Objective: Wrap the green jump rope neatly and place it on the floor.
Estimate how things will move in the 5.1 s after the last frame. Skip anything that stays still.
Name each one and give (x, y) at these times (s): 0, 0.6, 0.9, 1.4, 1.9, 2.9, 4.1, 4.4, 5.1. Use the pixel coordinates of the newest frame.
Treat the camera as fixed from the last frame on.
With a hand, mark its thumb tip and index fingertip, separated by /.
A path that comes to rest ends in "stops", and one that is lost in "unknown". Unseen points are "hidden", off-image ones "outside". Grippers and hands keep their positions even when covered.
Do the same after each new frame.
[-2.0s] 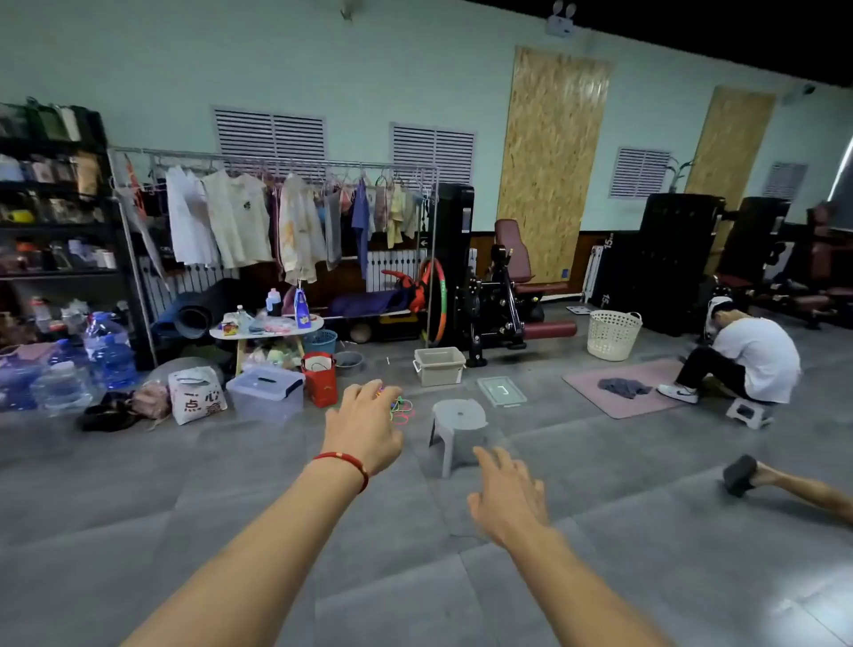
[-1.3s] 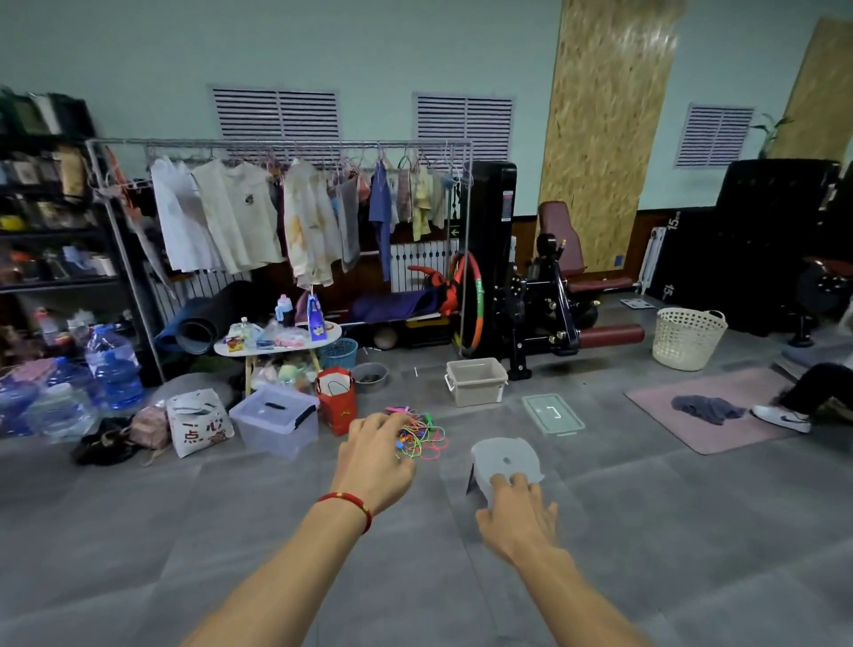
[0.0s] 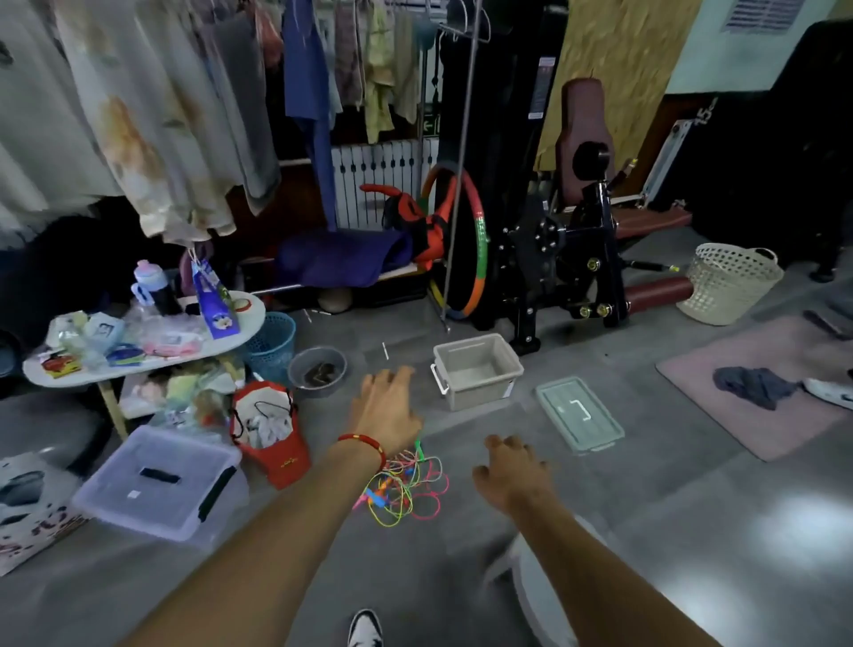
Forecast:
green jump rope: (418, 460) (418, 460) (418, 460) (418, 460) (418, 460) (418, 460) (418, 460) (418, 460) (432, 433)
tangled bunch of multicolored jump ropes: (403, 486) (403, 486) (403, 486) (403, 486) (403, 486) (403, 486) (403, 486) (403, 486) (399, 451)
left hand: (409, 412)/(408, 370) (444, 303)/(445, 292) (472, 280)/(469, 276) (495, 281)/(487, 278) (482, 291)/(471, 290) (473, 395)/(466, 382) (411, 454)/(397, 447) (412, 437)/(398, 433) (418, 428)/(418, 436)
right hand: (480, 469)/(490, 446) (491, 354)/(502, 347) (511, 319)/(518, 317) (528, 302)/(527, 289) (518, 309)/(512, 299) (502, 409)/(490, 395) (433, 445)/(434, 441) (414, 432)/(410, 429) (431, 431)/(428, 418)

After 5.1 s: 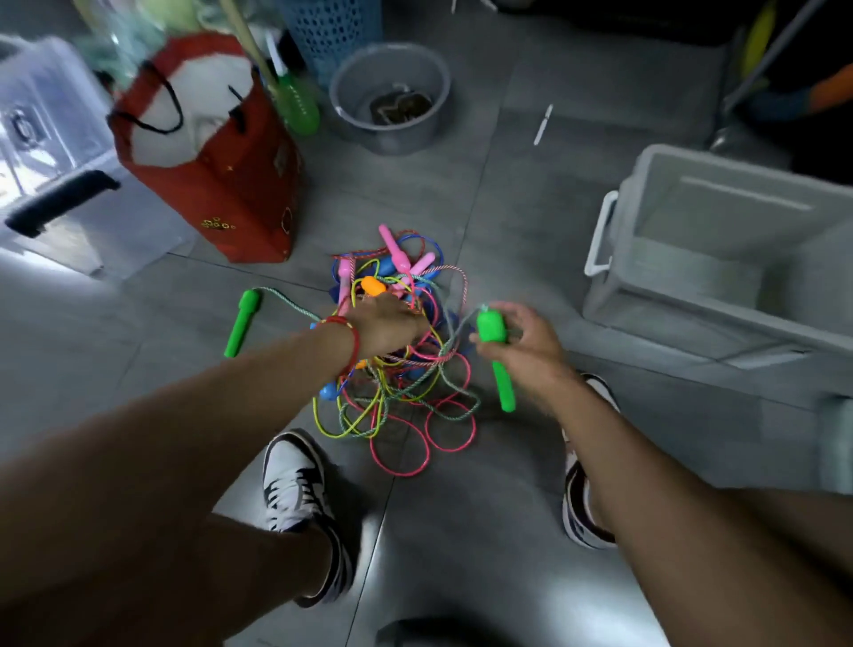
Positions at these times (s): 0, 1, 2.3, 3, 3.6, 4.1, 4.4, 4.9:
green jump rope: (476, 350) (426, 446) (433, 478) (451, 456) (431, 483) (439, 472) (457, 475) (426, 463)
tangled bunch of multicolored jump ropes: (396, 334) (358, 422) (358, 422) (358, 422) (358, 422) (358, 422) (361, 431) (363, 410)
left hand: (423, 326)/(416, 342) (443, 524)/(434, 517) (412, 511)/(437, 523) (482, 578)/(484, 595) (438, 468)/(436, 478) (406, 422)/(424, 447) (397, 375)/(406, 388) (380, 292)/(394, 309)
right hand: (471, 347)/(485, 312) (437, 474)/(481, 490) (443, 541)/(463, 552) (455, 455)/(450, 481) (458, 463)/(445, 465) (429, 441)/(420, 463) (441, 483)/(439, 510) (408, 305)/(402, 286)

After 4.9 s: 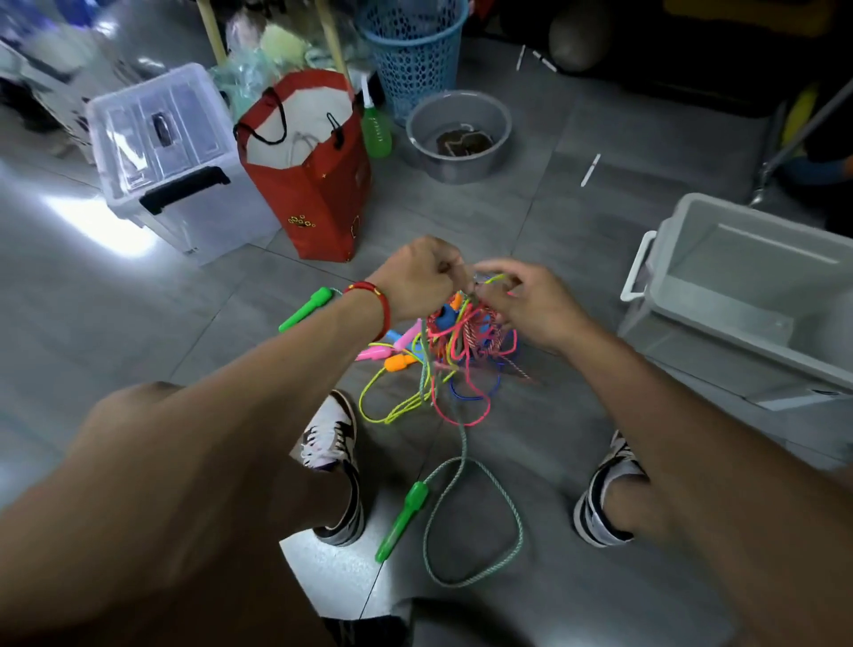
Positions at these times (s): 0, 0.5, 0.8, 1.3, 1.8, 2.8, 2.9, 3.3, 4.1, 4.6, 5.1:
green jump rope: (462, 440) (446, 396) (412, 392) (454, 381) (468, 385) (506, 223) (507, 218) (469, 213) (515, 243) (512, 196) (516, 239)
tangled bunch of multicolored jump ropes: (446, 347) (457, 329) (467, 324) (480, 308) (496, 311) (494, 326) (492, 325) (482, 320) (494, 325) (464, 323) (451, 327)
left hand: (453, 276)/(463, 291) (450, 236)/(462, 255) (448, 251)/(455, 265) (493, 257)/(471, 238) (495, 234)/(478, 229) (517, 267)/(509, 250) (514, 256)/(504, 254) (496, 232)/(479, 239) (513, 253)/(491, 260) (431, 206)/(420, 219) (417, 241)/(411, 246)
right hand: (474, 290)/(469, 275) (509, 277)/(516, 260) (516, 264)/(528, 250) (520, 237)/(527, 220) (522, 238)/(514, 240) (522, 192)/(520, 199) (524, 192)/(523, 193) (492, 263)/(505, 253) (530, 258)/(532, 252) (608, 198)/(600, 207) (624, 221)/(643, 227)

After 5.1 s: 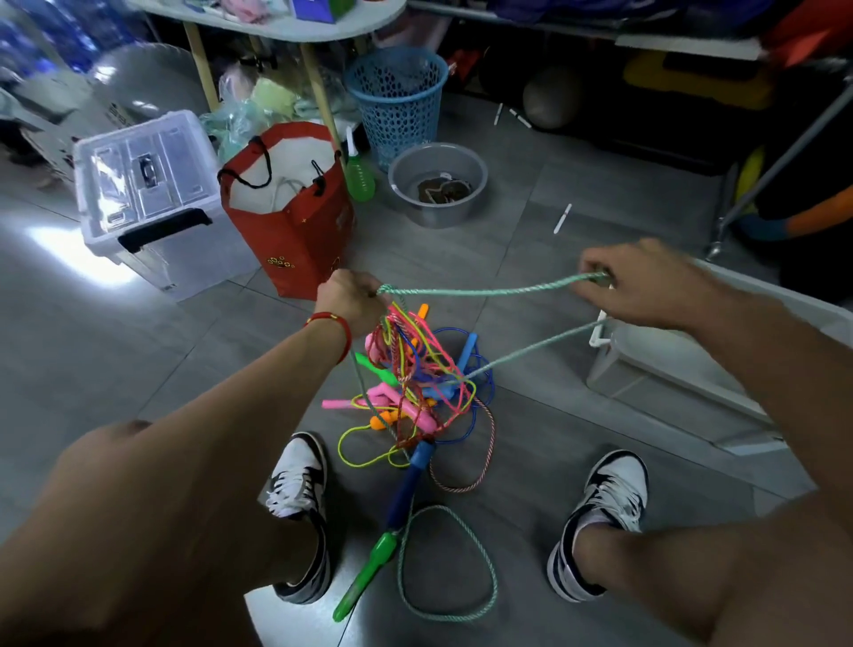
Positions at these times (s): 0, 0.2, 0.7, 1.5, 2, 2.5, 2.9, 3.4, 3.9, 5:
green jump rope: (480, 292) (496, 272) (509, 241) (512, 328) (555, 283) (553, 247) (520, 321) (491, 309) (477, 310) (483, 259)
tangled bunch of multicolored jump ropes: (413, 380) (415, 384) (414, 389) (426, 387) (430, 396) (429, 396) (436, 392) (443, 392) (448, 388) (440, 402)
left hand: (386, 292)/(381, 295) (390, 289)/(379, 294) (393, 293)/(385, 297) (422, 284)/(410, 293) (428, 301)/(417, 309) (433, 305)/(430, 304) (442, 301)/(455, 296) (474, 307)/(486, 316) (451, 266)/(459, 273) (372, 244)/(383, 256)
right hand: (579, 280)/(597, 286) (647, 248)/(659, 259) (650, 179)/(703, 212) (636, 265)/(654, 244) (669, 239)/(674, 266) (709, 156)/(711, 189) (606, 282)/(601, 293) (480, 321)/(477, 306) (497, 312)/(515, 331) (576, 295)/(595, 320)

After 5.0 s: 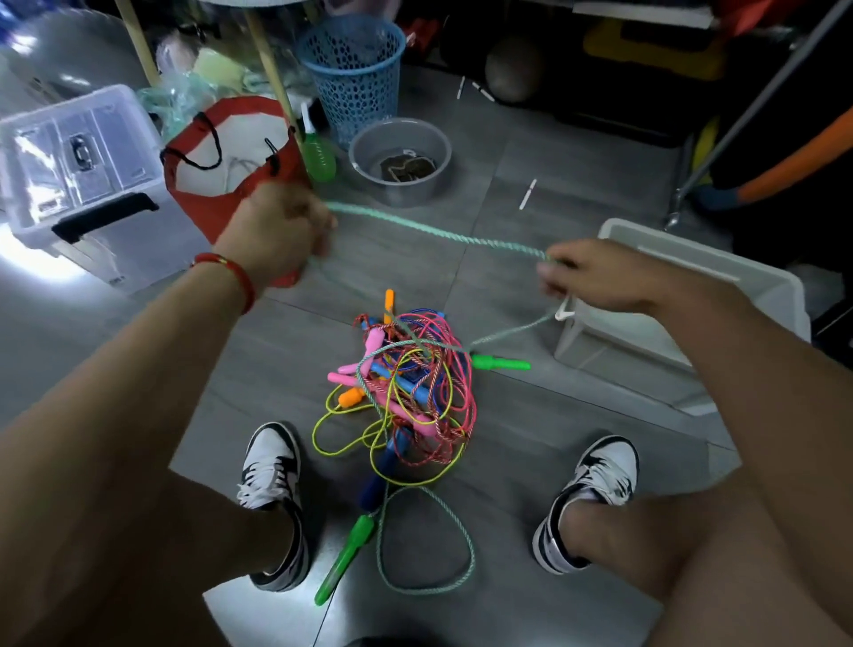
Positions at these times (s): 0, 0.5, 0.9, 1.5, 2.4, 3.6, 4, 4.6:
green jump rope: (440, 233) (449, 214) (440, 220) (469, 331) (468, 490) (478, 577) (485, 595) (514, 559)
tangled bunch of multicolored jump ropes: (411, 384) (411, 384) (411, 384) (411, 384) (411, 384) (411, 384) (411, 384) (413, 412)
left hand: (324, 222)/(337, 235) (403, 201)/(409, 234) (369, 258)/(376, 278) (454, 402)/(479, 377) (492, 451)/(496, 464) (457, 452)/(469, 464) (509, 519)/(521, 539) (411, 421)/(408, 433)
right hand: (534, 267)/(554, 291) (522, 273)/(540, 288) (537, 208)/(526, 232) (546, 268)/(539, 290) (509, 515)/(510, 524) (519, 643)/outside (479, 431)/(471, 453) (516, 365)/(564, 408)

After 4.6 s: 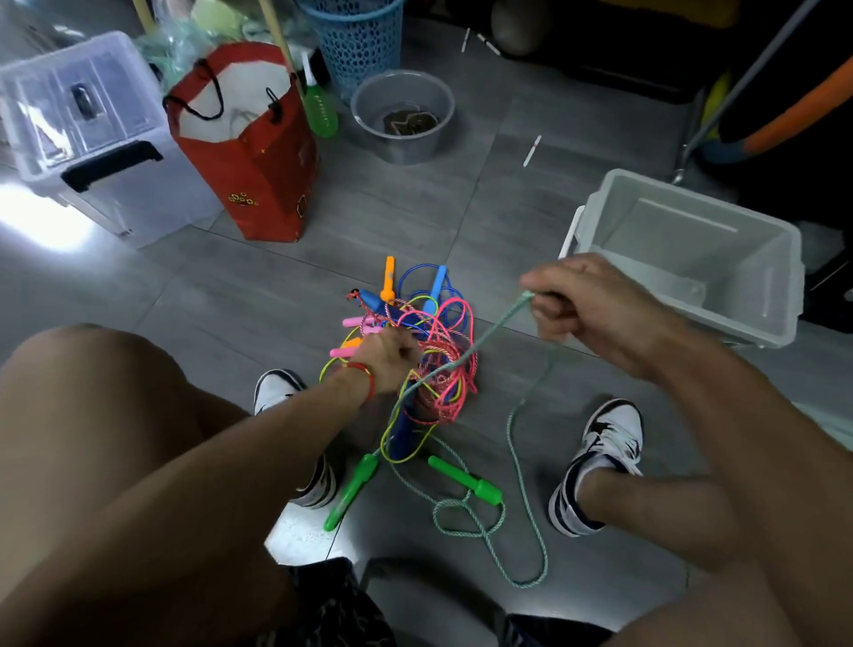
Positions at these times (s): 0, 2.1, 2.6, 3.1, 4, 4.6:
green jump rope: (507, 447) (498, 273) (524, 386) (505, 354) (519, 371) (511, 371)
tangled bunch of multicolored jump ropes: (416, 350) (424, 330) (429, 342) (429, 342) (431, 347) (435, 346)
right hand: (513, 280)/(555, 311) (599, 261)/(611, 272) (544, 204)/(531, 221) (488, 278)/(510, 295) (578, 165)/(586, 208) (526, 190)/(519, 237)

